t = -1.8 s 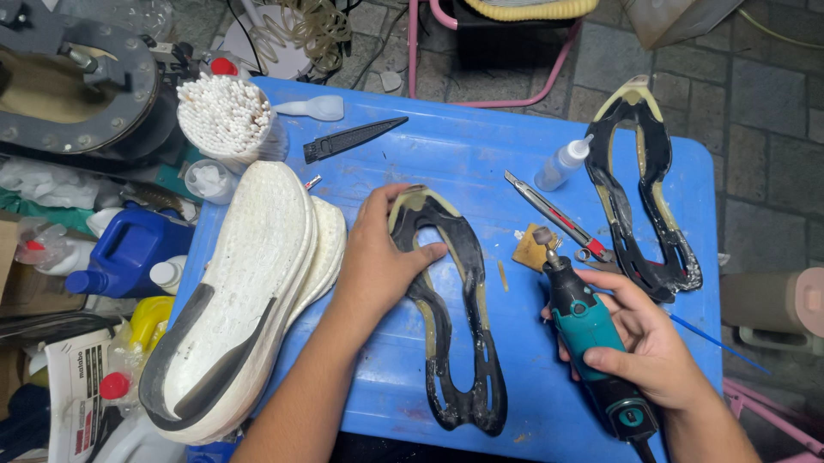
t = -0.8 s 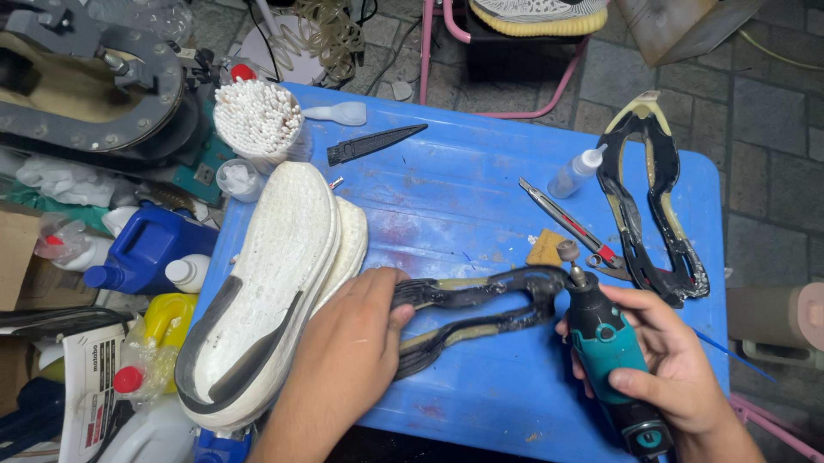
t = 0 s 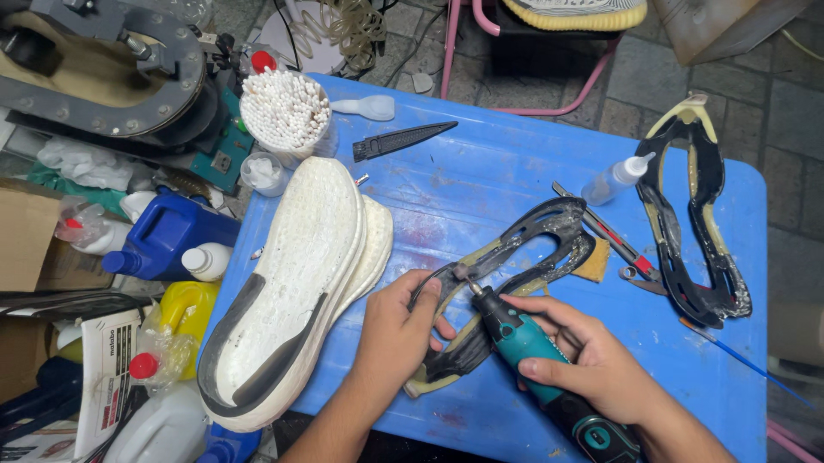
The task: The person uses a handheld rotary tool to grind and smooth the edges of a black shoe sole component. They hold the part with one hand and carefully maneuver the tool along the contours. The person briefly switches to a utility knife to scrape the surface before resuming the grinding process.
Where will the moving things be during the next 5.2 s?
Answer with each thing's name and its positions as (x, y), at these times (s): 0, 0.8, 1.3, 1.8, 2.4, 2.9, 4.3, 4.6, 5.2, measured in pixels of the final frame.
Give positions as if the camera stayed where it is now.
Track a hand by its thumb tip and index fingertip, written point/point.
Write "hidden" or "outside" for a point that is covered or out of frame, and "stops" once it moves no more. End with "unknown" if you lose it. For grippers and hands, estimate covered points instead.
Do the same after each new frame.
teal and black rotary tool: (538, 364) (540, 363) (539, 363) (535, 364) (533, 365) (536, 364) (571, 348) stops
black cut-out shoe outsole: (500, 291) (500, 291) (501, 290) (500, 291) (497, 290) (499, 290) (471, 291) (475, 291) (470, 298)
left hand: (439, 281)/(449, 285) (441, 281)/(453, 297) (440, 282)/(452, 297) (440, 282)/(452, 297) (427, 284)/(452, 298) (428, 284)/(453, 295) (445, 294)/(455, 272) (443, 300)/(455, 274) (442, 305)/(457, 277)
right hand: (524, 370)/(504, 305) (522, 369)/(504, 306) (522, 368)/(506, 303) (518, 372)/(501, 309) (517, 378)/(499, 310) (520, 374)/(503, 306) (553, 365)/(545, 290) stops

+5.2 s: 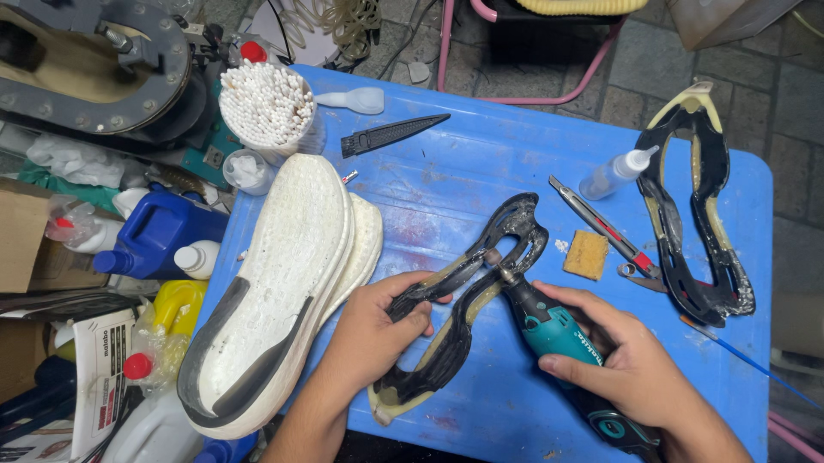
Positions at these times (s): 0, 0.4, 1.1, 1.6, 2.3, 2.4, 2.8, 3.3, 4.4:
teal and black rotary tool: (564, 349) (561, 351) (560, 354) (552, 361) (546, 358) (546, 358) (540, 362) (540, 362) (534, 367)
left hand: (431, 309)/(446, 280) (432, 310)/(447, 281) (432, 311)/(447, 282) (433, 311)/(451, 286) (430, 305)/(443, 269) (429, 302)/(441, 265) (423, 287)/(441, 260) (419, 281)/(441, 260) (418, 277)/(438, 257)
right hand: (545, 369)/(537, 292) (543, 369)/(534, 294) (542, 370)/(532, 299) (531, 381)/(518, 305) (527, 379)/(517, 304) (526, 379)/(515, 303) (521, 381)/(510, 307) (519, 381)/(509, 309) (514, 385)/(502, 311)

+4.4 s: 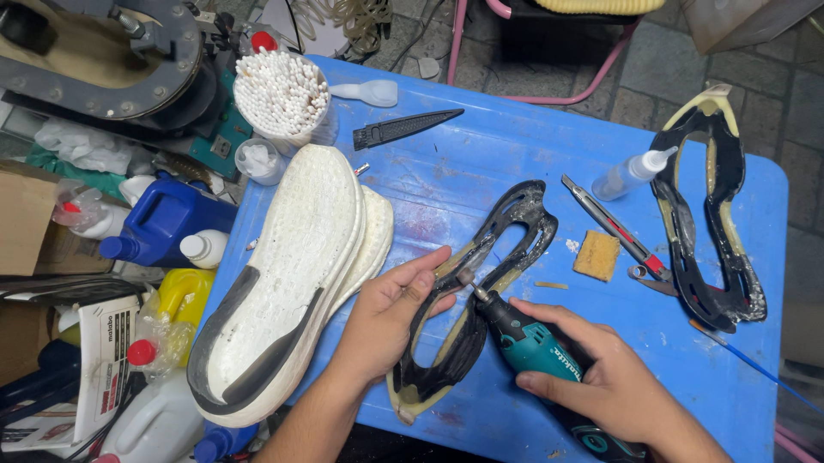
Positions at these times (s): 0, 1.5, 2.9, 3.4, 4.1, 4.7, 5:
black cut-out shoe outsole: (470, 297) (473, 294) (474, 289) (472, 286) stops

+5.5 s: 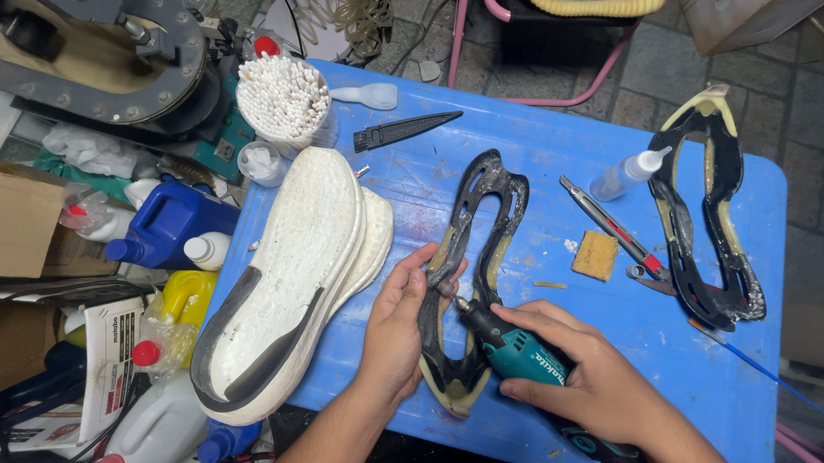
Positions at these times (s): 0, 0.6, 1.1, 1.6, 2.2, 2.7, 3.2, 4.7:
teal and black rotary tool: (532, 370) (531, 370) (532, 368) (532, 363) (533, 357) (545, 357) (539, 364) (534, 367)
left hand: (420, 269)/(440, 247) (418, 268)/(439, 247) (417, 268)/(440, 247) (416, 268)/(439, 247) (427, 284)/(433, 246) (442, 316)/(428, 239) stops
right hand: (506, 392)/(491, 314) (506, 389)/(494, 314) (506, 388)/(494, 313) (506, 383)/(494, 308) (511, 377)/(501, 303) (523, 379)/(512, 302) (514, 385)/(503, 308) (510, 388)/(497, 311)

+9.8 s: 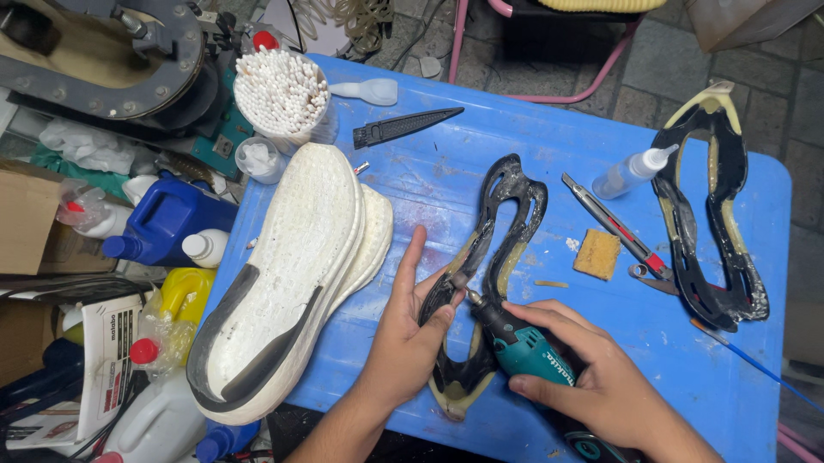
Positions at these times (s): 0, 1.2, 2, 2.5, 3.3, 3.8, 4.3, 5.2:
teal and black rotary tool: (538, 367) (536, 368) (549, 359) (578, 351) (573, 357) (568, 358) (565, 358) (562, 356)
black cut-out shoe outsole: (479, 284) (481, 284) (473, 290) (471, 316) stops
left hand: (450, 307)/(417, 232) (455, 308)/(423, 232) (441, 313)/(412, 231) (458, 315)/(453, 239) (473, 304)/(466, 272) stops
right hand: (513, 388)/(502, 312) (512, 389)/(500, 314) (525, 378)/(520, 301) (560, 370)/(560, 288) (548, 377)/(542, 299) (543, 378)/(535, 300) stops

